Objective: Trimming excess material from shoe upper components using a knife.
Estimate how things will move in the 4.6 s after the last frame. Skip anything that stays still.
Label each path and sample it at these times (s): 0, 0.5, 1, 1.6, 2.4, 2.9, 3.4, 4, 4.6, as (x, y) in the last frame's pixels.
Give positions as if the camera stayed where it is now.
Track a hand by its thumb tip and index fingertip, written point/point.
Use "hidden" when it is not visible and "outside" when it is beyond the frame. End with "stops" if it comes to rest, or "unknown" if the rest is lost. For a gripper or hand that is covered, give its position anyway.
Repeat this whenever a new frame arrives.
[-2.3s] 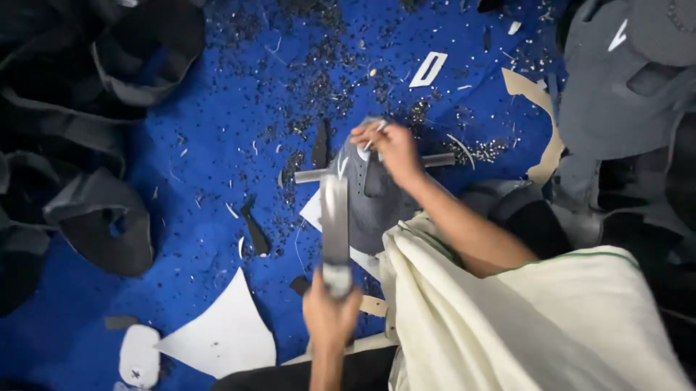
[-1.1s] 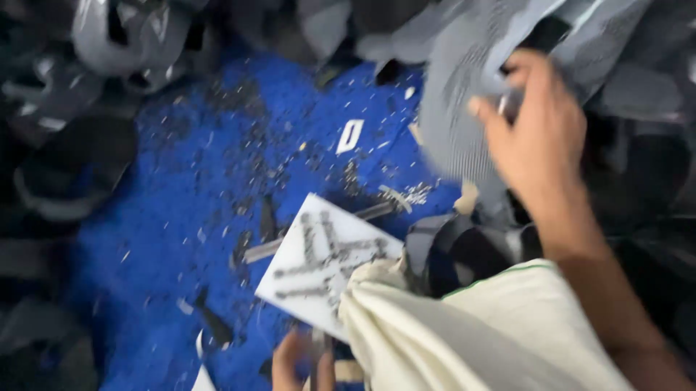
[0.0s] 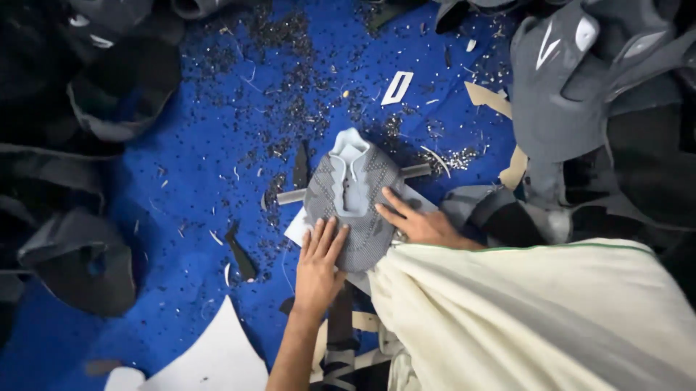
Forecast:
flat metal blade with taped handle: (340, 337) (334, 336) (328, 335) (337, 272) (310, 261) (320, 253) (335, 229) (291, 338) (229, 343)
small metal hole punch: (378, 188) (374, 176) (357, 188) (366, 190) (367, 157) (360, 179) (358, 174) (357, 167) (338, 192)
left hand: (339, 267)/(348, 227) (366, 315)/(356, 282) outside/(312, 362) (363, 310)/(341, 302) (353, 302)/(330, 296) (355, 292)/(334, 286) (361, 278)/(336, 266) (350, 282)/(324, 274) (326, 369)/(299, 370)
right hand: (404, 233)/(378, 205) (372, 192)/(368, 188) (356, 202)/(353, 199) (366, 191)/(358, 190) (354, 172)/(349, 177) (354, 180)/(347, 172) (353, 169)/(345, 168) (351, 168)/(345, 162) (330, 197)/(328, 202)

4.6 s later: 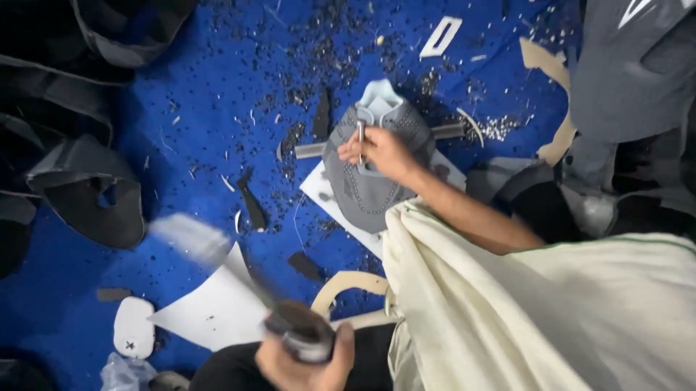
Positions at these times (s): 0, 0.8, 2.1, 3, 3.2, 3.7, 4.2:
flat metal blade with taped handle: (245, 282) (318, 343) (366, 198) (336, 301) (384, 260) stops
small metal hole punch: (360, 141) (364, 156) (368, 117) (450, 93) (454, 115) outside (595, 126)
gray shoe upper with white logos: (625, 65) (625, 65) (625, 65) (625, 65) (625, 65) outside (470, 28)
left hand: (337, 320)/(309, 318) (361, 294)/(333, 283) (366, 240)/(342, 228) (334, 324)/(302, 307) (312, 237)/(283, 221) (219, 153)/(223, 139) (366, 222)/(294, 179)
right hand: (351, 146)/(349, 151) (360, 152)/(358, 152) (367, 119)/(357, 111) (446, 79)/(438, 80) (446, 117)/(439, 106) outside (541, 121)/(533, 94)

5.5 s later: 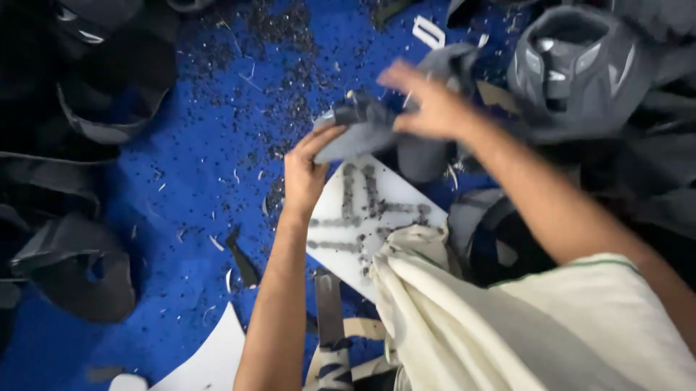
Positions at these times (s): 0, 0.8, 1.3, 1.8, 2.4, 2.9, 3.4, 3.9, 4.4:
flat metal blade with taped handle: (331, 331) (331, 331) (345, 339) outside (291, 345) (344, 288) (360, 266) (365, 249) outside
small metal hole punch: hidden hidden (381, 186) (374, 202) (373, 179) (375, 179) (374, 182) (371, 167) (368, 151)
gray shoe upper with white logos: (357, 130) (363, 196) (365, 212) stops
left hand: (330, 157)/(341, 129) (371, 270)/(378, 239) (369, 385)/(326, 342) outside/(302, 358) (365, 359)/(328, 345) (381, 305)/(356, 297) (382, 296)/(359, 286) (382, 293)/(360, 284) (363, 332)/(321, 330)
right hand: (406, 126)/(392, 75) (417, 226)/(387, 202) (380, 194)/(377, 193) (376, 207)/(361, 201) (367, 178)/(365, 182) (369, 182)/(360, 180) (374, 181)/(366, 179) (370, 176)/(360, 173) (365, 156)/(363, 157)

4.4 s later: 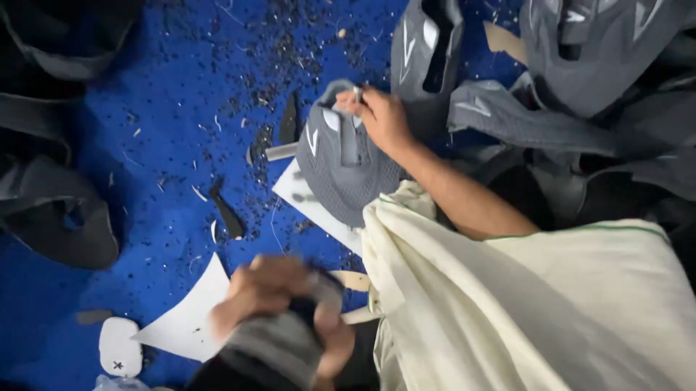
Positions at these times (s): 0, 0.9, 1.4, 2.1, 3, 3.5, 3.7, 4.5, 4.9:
flat metal blade with taped handle: (261, 353) (277, 383) outside (301, 253) (241, 236) (319, 254) (331, 296) stops
small metal hole punch: (357, 100) (336, 150) (335, 136) (334, 156) (341, 104) (374, 91) (418, 101) (428, 73) (400, 172)
gray shoe upper with white logos: (425, 63) (425, 63) (425, 63) (425, 63) (425, 63) (425, 63) (425, 63) (406, 93) (339, 206)
left hand: (342, 274)/(298, 271) (317, 331)/(305, 319) (322, 319)/(278, 315) (345, 261)/(319, 253) (333, 275)/(303, 274) (347, 300)/(321, 280) (313, 275)/(275, 253) (319, 236)/(298, 229) (322, 228)/(309, 210)
right hand: (353, 106)/(351, 106) (335, 155)/(332, 162) (329, 137)/(328, 143) (336, 148)/(328, 147) (336, 95)/(335, 103) (373, 90)/(366, 97) (404, 105)/(395, 94) (412, 73)/(414, 65) (376, 203)/(346, 170)

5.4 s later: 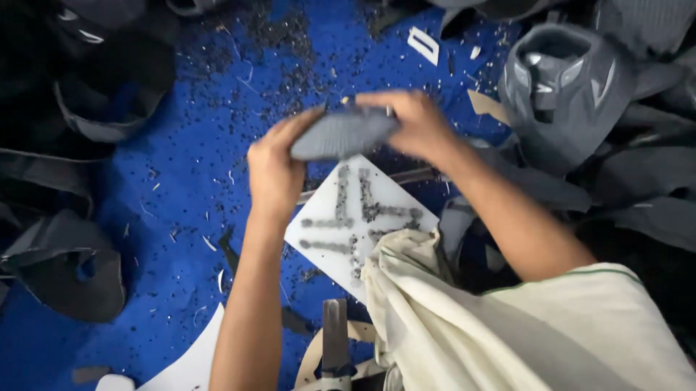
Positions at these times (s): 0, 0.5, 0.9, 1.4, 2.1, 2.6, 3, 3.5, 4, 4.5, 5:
flat metal blade with taped handle: (335, 348) (335, 348) (331, 357) (327, 364) (329, 280) outside (190, 345) (279, 273) (304, 265) (343, 222) outside
small metal hole punch: (389, 112) (381, 148) (376, 173) (370, 200) (377, 188) (359, 195) (362, 173) (362, 163) (373, 146) (357, 168) (342, 189)
gray shoe upper with white logos: (343, 134) (351, 206) (350, 204) (350, 212) stops
left hand: (295, 159)/(316, 120) (335, 251)/(356, 222) (351, 288)/(357, 260) outside/(314, 362) (359, 310)/(340, 306) (340, 333)/(308, 321) (326, 339)/(288, 328) (336, 310)/(309, 303) (343, 299)/(326, 295) (360, 271)/(339, 268) outside/(283, 383)
right hand: (370, 137)/(357, 109) (405, 216)/(375, 194) (396, 222)/(378, 206) (363, 196)/(361, 197) (368, 191)/(363, 190) (362, 197)/(351, 196) (357, 170)/(352, 175) (358, 159)/(354, 163) (366, 150)/(361, 155) (366, 169)/(358, 161) (335, 196)/(330, 196)

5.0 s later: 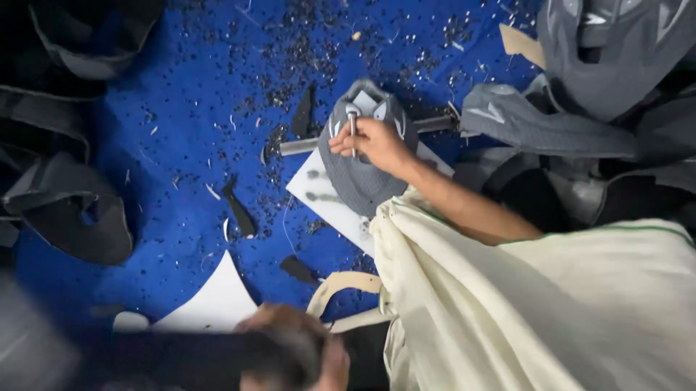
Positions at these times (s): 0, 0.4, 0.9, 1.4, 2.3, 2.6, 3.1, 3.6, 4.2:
flat metal blade with taped handle: (174, 358) (333, 211) (337, 200) (337, 198) (285, 324) (331, 233) (341, 291) stops
small metal hole punch: (353, 135) (351, 157) hidden hidden (361, 95) (408, 91) hidden hidden hidden
gray shoe upper with white logos: (367, 150) (367, 150) (367, 150) (367, 150) (367, 150) (367, 150) (384, 144) hidden hidden
gray shoe upper with white logos: (538, 124) (538, 124) (538, 124) (538, 124) (538, 124) (538, 124) (550, 105) (536, 134) (380, 31)
left hand: (325, 332)/(299, 323) (359, 247)/(336, 247) (360, 239)/(336, 239) (358, 238)/(338, 236) (359, 270)/(305, 250) (357, 285)/(331, 268) (354, 144)/(325, 136) (340, 165)/(274, 101) (323, 72)/(325, 47)
right hand: (346, 143)/(341, 142) (352, 156)/(345, 150) (353, 145)/(346, 139) (347, 137)/(341, 133) (353, 99)/(350, 99) (403, 98)/(395, 101) (521, 103)/(519, 108) (479, 133)/(467, 118) (391, 65)/(398, 23)

